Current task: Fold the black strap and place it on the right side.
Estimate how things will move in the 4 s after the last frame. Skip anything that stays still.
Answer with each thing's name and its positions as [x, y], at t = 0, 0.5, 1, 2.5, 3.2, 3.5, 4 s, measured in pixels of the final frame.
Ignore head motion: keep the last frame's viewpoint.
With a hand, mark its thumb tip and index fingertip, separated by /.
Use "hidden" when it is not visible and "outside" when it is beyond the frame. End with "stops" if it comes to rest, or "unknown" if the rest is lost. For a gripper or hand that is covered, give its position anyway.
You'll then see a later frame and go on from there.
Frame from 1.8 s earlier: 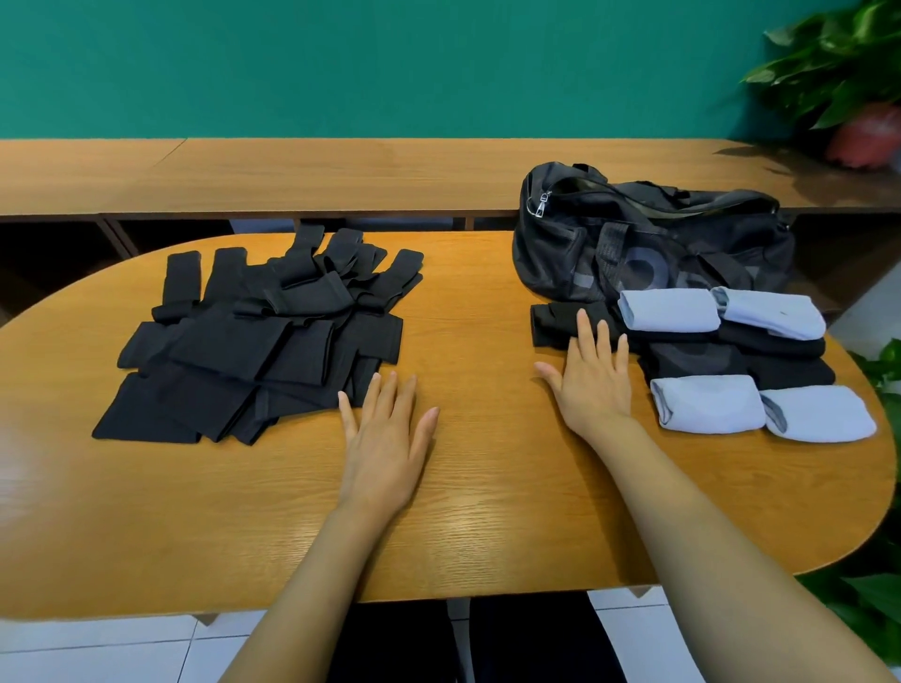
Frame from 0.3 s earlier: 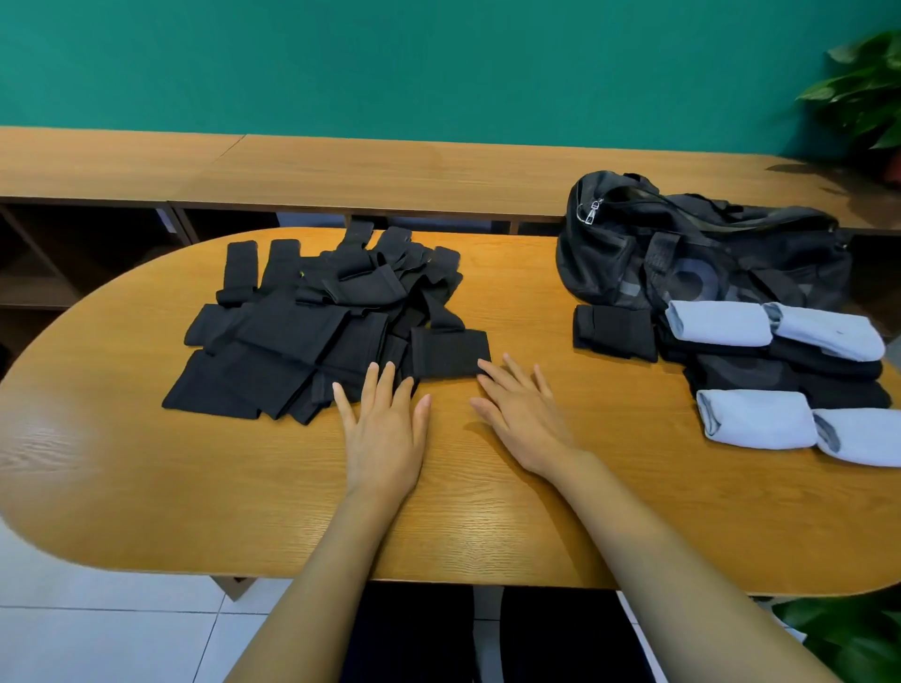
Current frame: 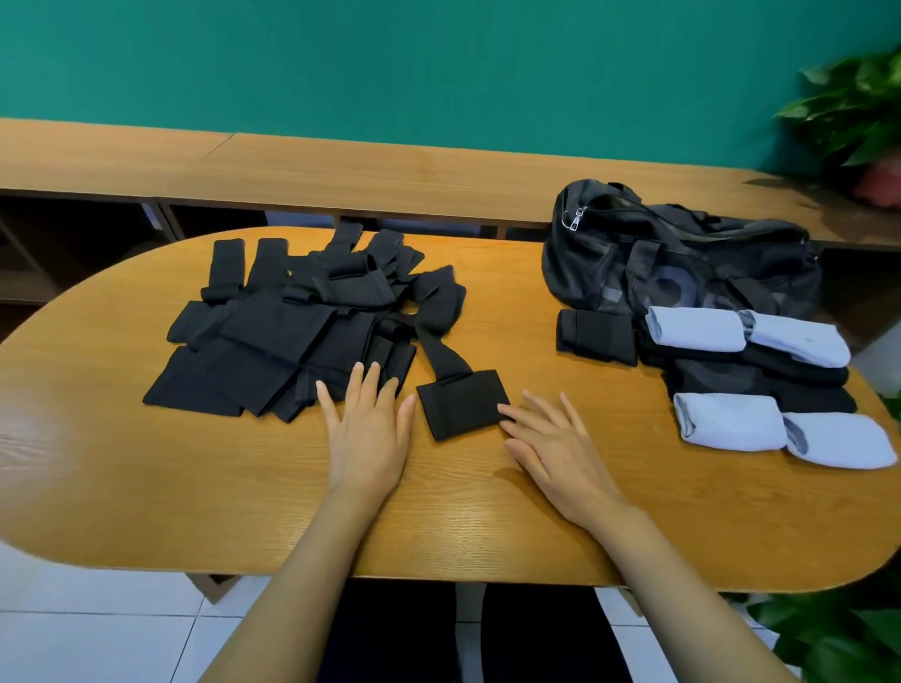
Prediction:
black wrist strap: [460, 399] [501, 427] [487, 426] [518, 449] [519, 436] [520, 430] [521, 450]
left hand: [410, 395]/[391, 375] [411, 395]/[391, 374] [472, 458]/[472, 423] [465, 345]/[456, 349] [453, 327]/[432, 326] [473, 360]/[459, 336] [489, 450]/[490, 412]
right hand: [509, 432]/[495, 417] [555, 448]/[537, 449] [515, 432]/[502, 398] [466, 329]/[486, 289] [517, 306]/[519, 286] [524, 330]/[526, 301] [556, 440]/[551, 407]

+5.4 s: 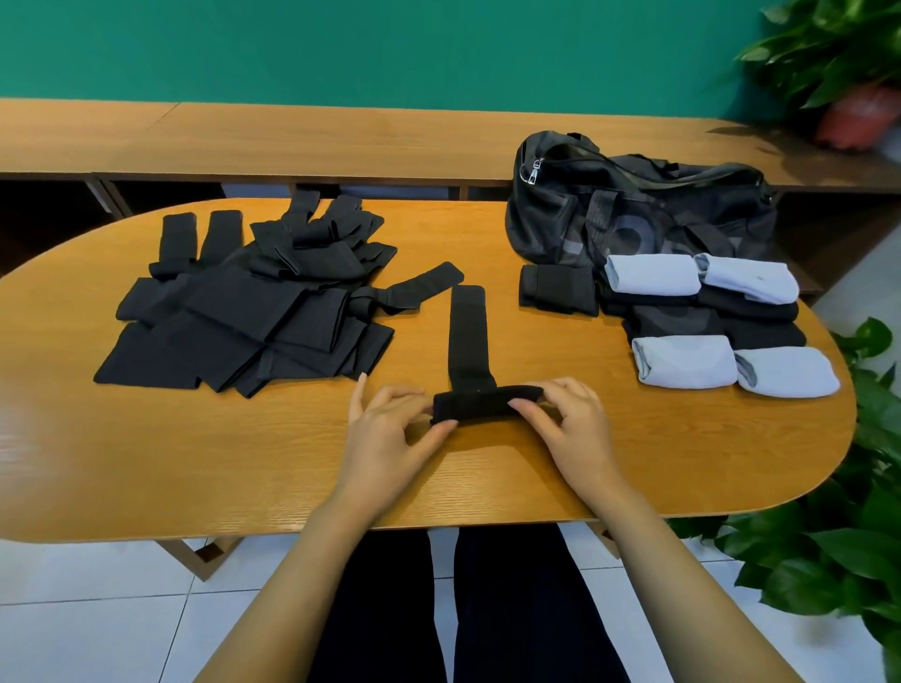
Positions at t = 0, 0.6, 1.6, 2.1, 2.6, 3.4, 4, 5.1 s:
black wrist strap: [481, 397] [473, 393] [473, 393] [473, 398] [477, 393] [471, 385] [470, 385] [472, 378]
left hand: [459, 419]/[446, 401] [440, 392]/[416, 353] [476, 426]/[466, 380] [468, 420]/[462, 401] [461, 377]/[449, 382] [464, 385]/[447, 340] [467, 406]/[464, 371] [457, 366]/[443, 376]
right hand: [517, 398]/[514, 394] [496, 378]/[512, 365] [477, 434]/[475, 388] [490, 414]/[487, 398] [493, 372]/[494, 372] [485, 359]/[481, 333] [476, 424]/[473, 379] [487, 353]/[491, 348]

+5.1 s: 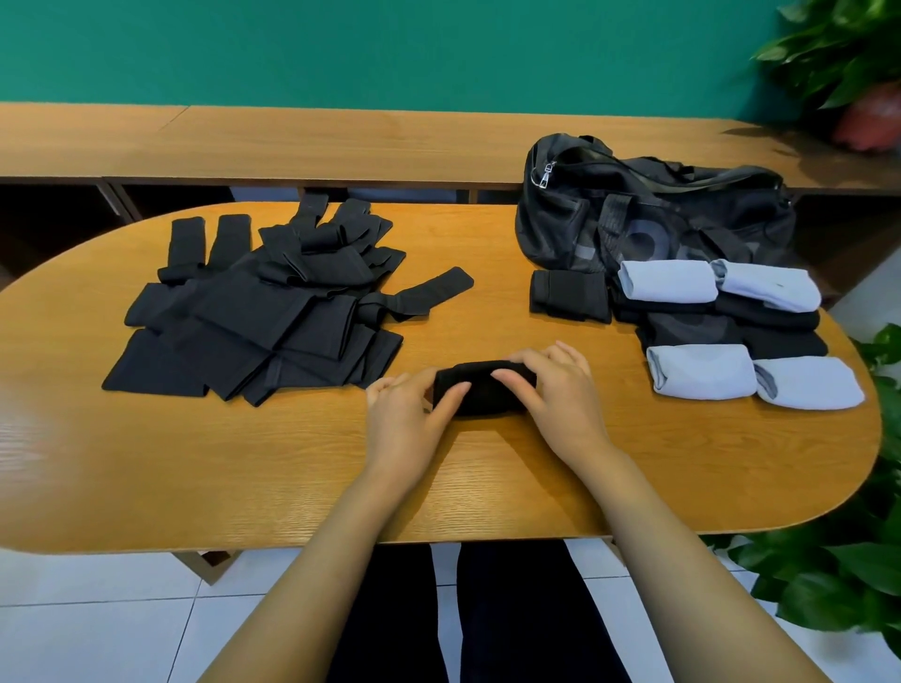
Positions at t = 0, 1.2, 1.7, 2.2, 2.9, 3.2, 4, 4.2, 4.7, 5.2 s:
black wrist strap: [483, 389] [470, 348] [572, 268] [573, 286] stops
black wrist strap: [321, 327] [321, 327] [321, 327] [321, 327] [321, 327] [318, 326] [306, 324] [347, 336] [468, 401] [467, 386]
black wrist strap: [253, 310] [253, 310] [253, 310] [253, 310] [253, 310] [253, 310] [253, 310] [253, 310] [395, 300] [358, 265]
left hand: [468, 376]/[453, 385] [451, 375]/[452, 359] [433, 355]/[414, 319] [435, 357]/[420, 326] [324, 378]/[328, 367] [304, 367]/[317, 361] [284, 365]/[304, 358] [283, 365]/[304, 362] [314, 376]/[329, 377] [416, 362]/[411, 354]
right hand: [499, 363]/[502, 357] [469, 399]/[472, 373] [524, 316]/[569, 283] [523, 337]/[537, 309] [362, 388]/[367, 366] [325, 378]/[340, 353] [314, 388]/[323, 347] [369, 383]/[383, 368] [538, 387]/[512, 409] [455, 325]/[466, 310]

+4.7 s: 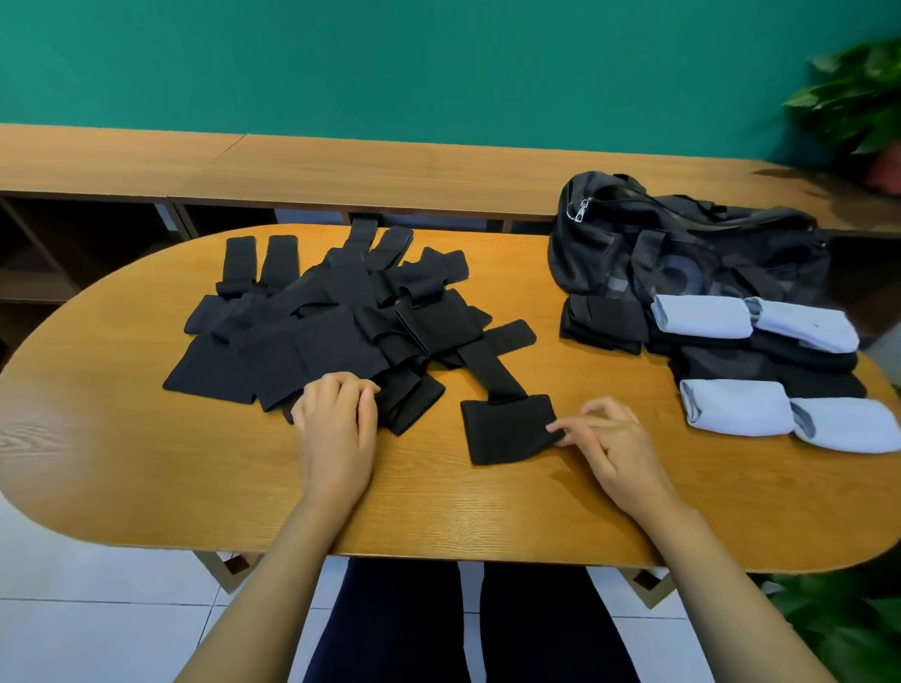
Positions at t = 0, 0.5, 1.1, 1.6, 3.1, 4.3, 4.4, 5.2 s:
black wrist strap: [507, 423] [501, 409] [504, 386] [528, 406] [513, 407] [508, 417] [508, 416] [505, 406]
black wrist strap: [439, 323] [399, 289] stops
pile of black straps: [334, 324] [334, 324] [334, 324] [315, 301] [317, 309] stops
left hand: [362, 390]/[374, 393] [454, 382]/[449, 375] [435, 340]/[427, 329] [429, 328]/[418, 314] [497, 424]/[488, 397] [511, 455]/[504, 396] [511, 451]/[502, 395] [494, 418]/[489, 408]
right hand: [578, 413]/[548, 434] [493, 349]/[504, 335] [495, 323]/[504, 336] [517, 339]/[523, 342] [539, 414]/[538, 397] [522, 424]/[508, 394] [518, 431]/[506, 393] [523, 420]/[518, 404]

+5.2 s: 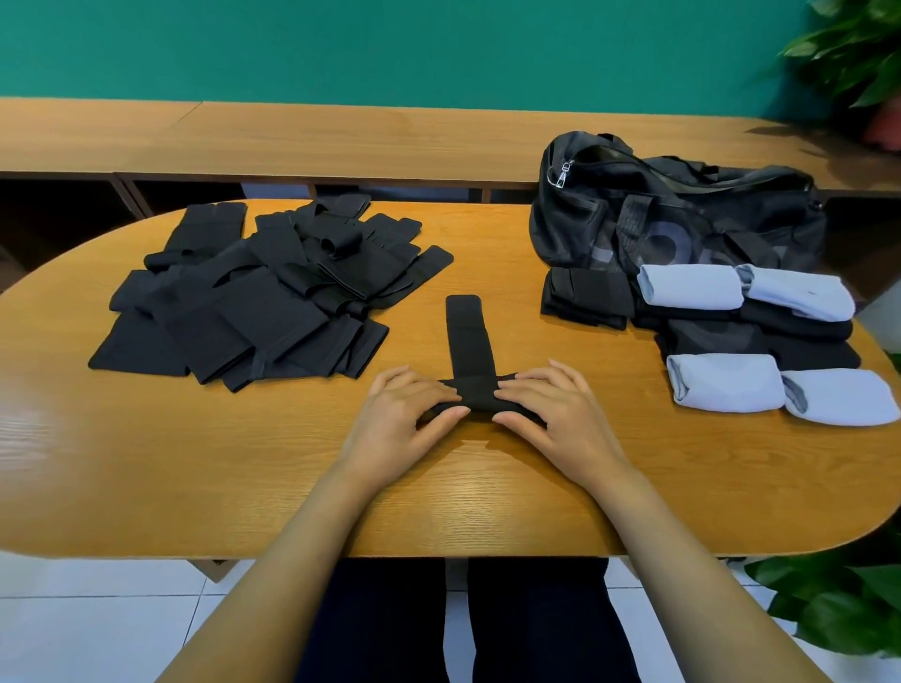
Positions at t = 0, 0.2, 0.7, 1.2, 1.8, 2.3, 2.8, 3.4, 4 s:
black wrist strap: [479, 391] [480, 395] [487, 388] [486, 392] [482, 390] [483, 392] [484, 380] [478, 367] [601, 267]
left hand: [464, 405]/[462, 394] [460, 402]/[460, 395] [463, 357]/[461, 351] [470, 377]/[456, 338] [475, 414]/[473, 373] [469, 412]/[467, 385] [449, 373]/[439, 350] [460, 384]/[454, 355] [423, 355]/[416, 331]
right hand: [496, 407]/[493, 388] [507, 396]/[502, 388] [507, 353]/[503, 354] [500, 359]/[504, 331] [489, 421]/[484, 374] [507, 403]/[499, 384] [501, 352]/[510, 336] [484, 391]/[483, 398] [555, 306]/[582, 290]

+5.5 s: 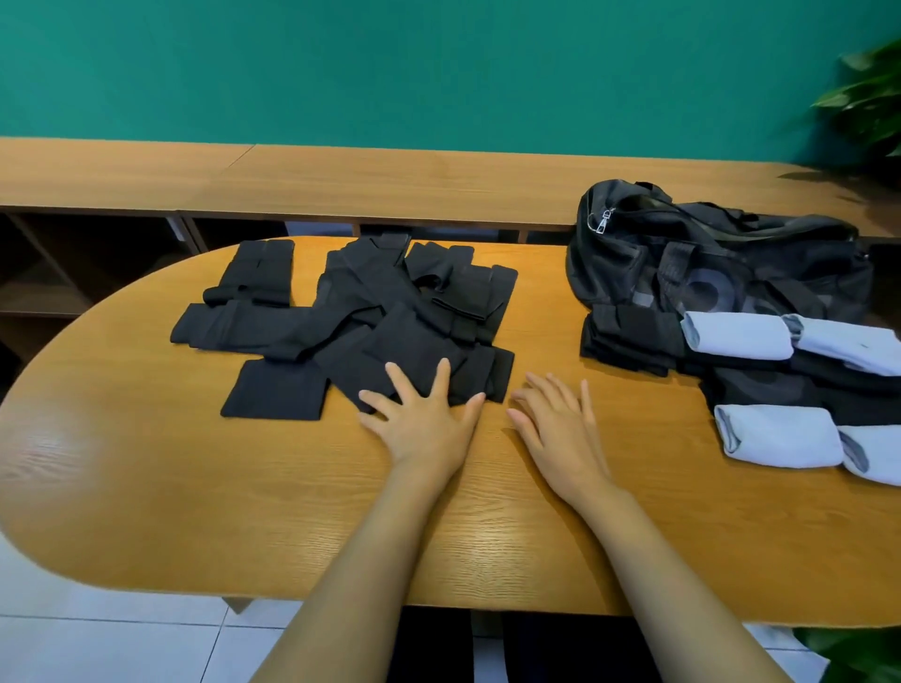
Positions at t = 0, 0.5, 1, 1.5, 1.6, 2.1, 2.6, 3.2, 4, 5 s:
black wrist strap: [414, 348] [478, 336] [486, 355] [510, 446] [512, 452] [526, 420] [526, 420] [526, 420] [497, 482] [499, 458]
black wrist strap: [467, 292] [532, 306] [532, 306] [532, 306] [532, 306] [527, 299] [498, 268] [495, 275] [487, 303] [487, 280]
pile of black straps: [387, 324] [439, 325] [426, 323] stops
left hand: [480, 391]/[440, 356] [468, 385]/[446, 362] [450, 396]/[438, 374] [449, 397]/[437, 375] [447, 398]/[437, 377] [481, 353]/[482, 342] [493, 364]/[490, 362] [500, 375]/[486, 365] [469, 431]/[453, 447] [474, 296]/[464, 286]
right hand: [512, 407]/[511, 391] [504, 393]/[498, 370] [503, 407]/[498, 381] [553, 487]/[532, 480] [555, 492]/[534, 488] [524, 344]/[525, 329] [517, 280]/[518, 284] [485, 299]/[480, 301] [526, 463]/[525, 475] [502, 269]/[494, 268]

